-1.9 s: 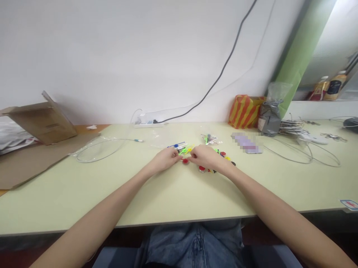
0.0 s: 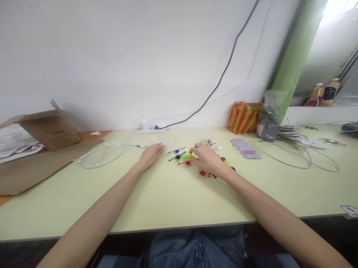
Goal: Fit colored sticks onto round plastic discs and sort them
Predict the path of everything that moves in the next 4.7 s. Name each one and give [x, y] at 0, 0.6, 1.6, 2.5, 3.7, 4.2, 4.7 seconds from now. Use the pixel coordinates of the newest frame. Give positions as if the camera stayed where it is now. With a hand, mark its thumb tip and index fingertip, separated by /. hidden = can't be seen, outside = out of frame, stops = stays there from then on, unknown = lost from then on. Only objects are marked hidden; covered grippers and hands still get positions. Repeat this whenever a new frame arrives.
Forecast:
red disc with red stick: [188, 162] [188, 162] [188, 162] hidden [185, 166] [182, 168] [183, 149]
clear plastic bag: [162, 144] [180, 143] [180, 146] [179, 151] [175, 145] [174, 146] [171, 142]
left hand: [162, 148]/[166, 147] [168, 143]/[177, 142] [175, 145]/[181, 143] [176, 157]/[188, 139] [175, 153]/[173, 135] [173, 149]/[172, 133] [170, 148]/[167, 130]
right hand: [192, 156]/[191, 156] [194, 143]/[194, 131] [188, 148]/[182, 149] [184, 165]/[172, 161] [191, 165]/[188, 169] [188, 169]/[185, 172] [191, 143]/[188, 145]

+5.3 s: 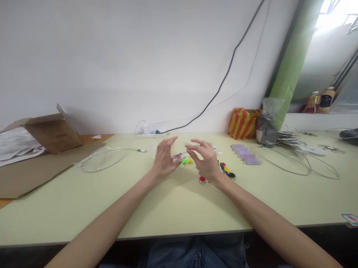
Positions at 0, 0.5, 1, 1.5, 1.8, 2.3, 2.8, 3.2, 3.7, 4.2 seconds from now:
red disc with red stick: [178, 157] [168, 155] [177, 156] [176, 157] hidden hidden hidden [170, 156] [168, 158] [165, 161]
yellow disc with yellow stick: [191, 161] [191, 161] [191, 158] [197, 141] [191, 149] [184, 154] [179, 158] [172, 152] [163, 148] [164, 148]
clear plastic bag: [177, 150] [172, 147] [180, 150] [182, 151] [182, 152] [180, 154] [180, 152] [177, 145] [168, 137] [169, 139]
left hand: [180, 156]/[178, 137] [171, 154]/[169, 135] [180, 157]/[180, 136] [183, 158]/[180, 135] [181, 161]/[179, 135] [183, 163]/[182, 136] [183, 157]/[178, 133] [172, 154]/[172, 132] [170, 150]/[160, 134] [175, 149]/[167, 136]
right hand: [189, 150]/[186, 150] [197, 156]/[193, 155] [197, 156]/[194, 159] [208, 138]/[203, 141] [201, 144]/[196, 148] [185, 155]/[183, 158] [190, 152]/[188, 155] [200, 144]/[194, 139] [194, 158]/[186, 159] [193, 157]/[192, 161]

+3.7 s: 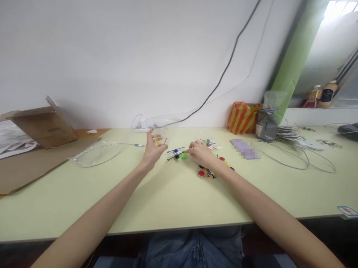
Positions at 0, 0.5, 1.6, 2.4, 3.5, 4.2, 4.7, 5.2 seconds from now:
red disc with red stick: [165, 153] [162, 156] [176, 178] [179, 174] [175, 154] [181, 180] [176, 182] [173, 164]
yellow disc with yellow stick: [159, 143] [161, 142] [180, 162] [182, 163] [170, 150] [179, 173] [178, 173] [167, 151]
green disc with green stick: [184, 156] [186, 155] [188, 157] [188, 165] [175, 149] [182, 179] [180, 183] [177, 183]
black disc with black stick: [177, 156] [177, 156] hidden hidden hidden [202, 136] [188, 160] [180, 153]
clear plastic bag: [166, 132] [166, 134] [185, 164] [185, 159] [173, 139] [183, 169] [181, 172] [174, 151]
left hand: [167, 145]/[157, 128] [173, 144]/[164, 130] [193, 171]/[197, 153] [190, 174]/[198, 156] [178, 157]/[182, 142] [183, 183]/[198, 165] [181, 183]/[196, 163] [177, 160]/[186, 148]
right hand: [192, 153]/[184, 153] [191, 152]/[190, 156] [197, 142]/[191, 141] [201, 133]/[197, 134] [185, 158]/[183, 162] [213, 129]/[208, 131] [193, 146]/[192, 147] [190, 156]/[182, 156]

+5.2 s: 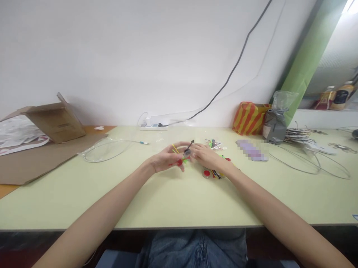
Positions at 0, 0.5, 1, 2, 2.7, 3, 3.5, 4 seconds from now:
red disc with red stick: [180, 162] [178, 157] [174, 176] [174, 178] [172, 179] [174, 177] hidden hidden
yellow disc with yellow stick: [176, 149] [173, 146] [180, 164] hidden hidden hidden hidden hidden
green disc with green stick: [185, 181] [182, 181] [180, 181] [179, 184] [177, 185] [180, 183] [173, 140] [176, 151]
black disc with black stick: [187, 151] [184, 144] [189, 173] [190, 173] [188, 174] [188, 173] [175, 132] hidden
white disc with white stick: hidden hidden [212, 140] [188, 163] [187, 164] [184, 168] [171, 136] [177, 149]
blue disc with blue stick: [181, 149] [181, 149] [181, 149] [181, 149] [181, 149] [181, 149] [181, 149] [191, 143]
clear plastic bag: [181, 149] [178, 139] [185, 166] [184, 171] [184, 172] [184, 171] [172, 130] [180, 142]
left hand: [184, 159]/[193, 146] [184, 152]/[188, 141] [185, 174]/[198, 163] [187, 177]/[199, 165] [184, 179]/[198, 162] [184, 177]/[197, 163] [178, 143]/[180, 135] [181, 160]/[187, 141]
right hand: [195, 155]/[187, 155] [197, 157]/[193, 159] [210, 132]/[209, 135] [194, 153]/[192, 156] [195, 153]/[194, 159] [197, 155]/[198, 162] [196, 150]/[187, 144] [201, 145]/[198, 146]

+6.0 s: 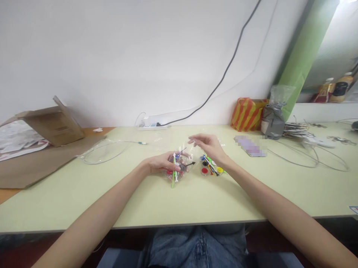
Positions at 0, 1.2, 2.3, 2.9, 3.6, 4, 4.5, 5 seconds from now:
red disc with red stick: [169, 173] [177, 167] [180, 168] [180, 168] [181, 168] [180, 168] [179, 164] [182, 168]
green disc with green stick: [174, 176] [178, 162] [183, 164] [184, 163] [183, 164] [184, 164] hidden hidden
black disc with black stick: [184, 167] [182, 158] [186, 158] [186, 159] [186, 159] [186, 159] [185, 158] [188, 159]
white disc with white stick: [176, 170] hidden [181, 162] [181, 162] [181, 162] [181, 162] [180, 158] [183, 162]
blue disc with blue stick: [178, 157] [171, 155] [170, 157] [169, 158] [172, 157] [171, 157] [171, 154] [173, 160]
clear plastic bag: [181, 162] [178, 154] [182, 154] [181, 155] [182, 155] [182, 155] [182, 153] [183, 159]
left hand: [181, 170]/[190, 159] [171, 133]/[184, 137] [174, 136]/[185, 147] [176, 139]/[173, 123] [172, 135]/[177, 136] [175, 139]/[179, 142] [180, 140]/[178, 145] [185, 146]/[184, 149]
right hand: [197, 143]/[189, 141] [188, 145]/[187, 147] [195, 137]/[195, 145] [193, 139]/[191, 131] [192, 139]/[188, 137] [192, 140]/[191, 141] [191, 141]/[193, 146] [190, 142]/[191, 146]

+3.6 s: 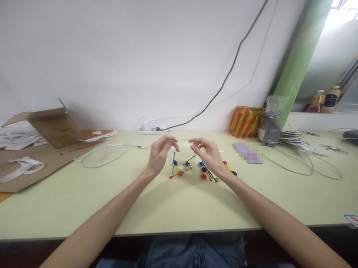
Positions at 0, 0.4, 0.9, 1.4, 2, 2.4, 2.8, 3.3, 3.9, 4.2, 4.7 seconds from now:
red disc with red stick: [181, 173] [180, 173] [179, 170] [182, 174] [181, 173] [181, 173] [170, 168] [185, 147] hidden hidden hidden
yellow disc with yellow stick: [177, 170] [177, 169] [175, 165] [178, 166] [178, 169] [177, 170] [167, 164] hidden hidden hidden hidden
green disc with green stick: [183, 169] [184, 169] hidden hidden hidden hidden [175, 166] hidden hidden hidden hidden
black disc with black stick: [186, 165] [186, 164] [185, 164] [189, 165] [187, 164] [187, 164] [177, 158] hidden hidden hidden hidden
white disc with white stick: [181, 167] [181, 167] [180, 164] [183, 168] [183, 167] [182, 167] [171, 161] hidden hidden hidden hidden
blue disc with blue stick: [175, 163] [175, 162] [175, 159] [176, 165] [175, 164] [175, 165] [165, 161] [182, 140] hidden hidden hidden
clear plastic bag: [182, 160] [182, 160] [182, 159] [183, 164] [183, 163] [182, 163] [173, 156] [184, 140] [193, 147] stops
blue plastic disc: [201, 165] [201, 165] [201, 165] [201, 165] [201, 165] [201, 165] [201, 165] [201, 165] [201, 165] [201, 165] [195, 160]
left hand: [173, 141]/[178, 142] [175, 144]/[179, 147] [180, 145]/[179, 150] [186, 152]/[184, 155] [182, 149]/[182, 156] [181, 148]/[181, 157] [170, 140]/[170, 149] [171, 148]/[172, 146] [176, 157]/[181, 147] [187, 167]/[196, 164] [188, 167]/[198, 160]
right hand: [192, 145]/[188, 142] [192, 146]/[192, 147] [191, 147]/[193, 152] [190, 148]/[191, 151] [189, 148]/[190, 153] [187, 150]/[183, 152] [180, 154]/[175, 150] [188, 138]/[190, 141] [201, 141]/[199, 136] [199, 159]/[200, 160] [199, 157]/[196, 160]

